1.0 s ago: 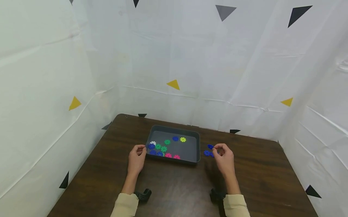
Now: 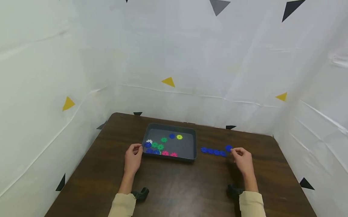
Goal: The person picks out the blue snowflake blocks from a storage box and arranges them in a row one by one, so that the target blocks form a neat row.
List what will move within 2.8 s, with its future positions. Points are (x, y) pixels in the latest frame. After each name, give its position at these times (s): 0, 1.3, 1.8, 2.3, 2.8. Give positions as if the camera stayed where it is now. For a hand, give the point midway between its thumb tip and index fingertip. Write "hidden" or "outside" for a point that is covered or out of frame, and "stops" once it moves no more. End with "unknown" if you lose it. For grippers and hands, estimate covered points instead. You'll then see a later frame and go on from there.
right hand: (230, 148) (231, 154) (232, 153) (230, 151) (206, 141)

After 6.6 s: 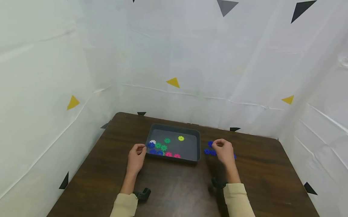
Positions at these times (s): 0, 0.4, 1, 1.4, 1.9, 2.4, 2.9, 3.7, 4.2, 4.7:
blue snowflake block: (210, 144) (221, 149) (238, 155) stops
right hand: (213, 142) (223, 147) (240, 153) (243, 156) (241, 157) (241, 156) (241, 156) (242, 154) (225, 147) (194, 142)

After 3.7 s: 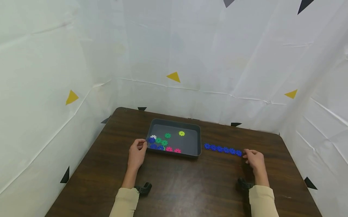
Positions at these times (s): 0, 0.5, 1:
right hand: (242, 149) (226, 142) (194, 138)

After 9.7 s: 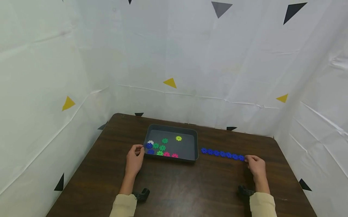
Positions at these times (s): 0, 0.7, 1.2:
right hand: (244, 155) (220, 144) (191, 142)

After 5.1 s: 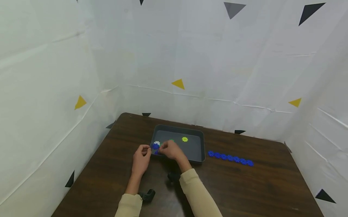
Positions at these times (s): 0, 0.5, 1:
blue snowflake block: (157, 153) (163, 152) (172, 148)
right hand: (162, 150) (167, 149) (176, 146)

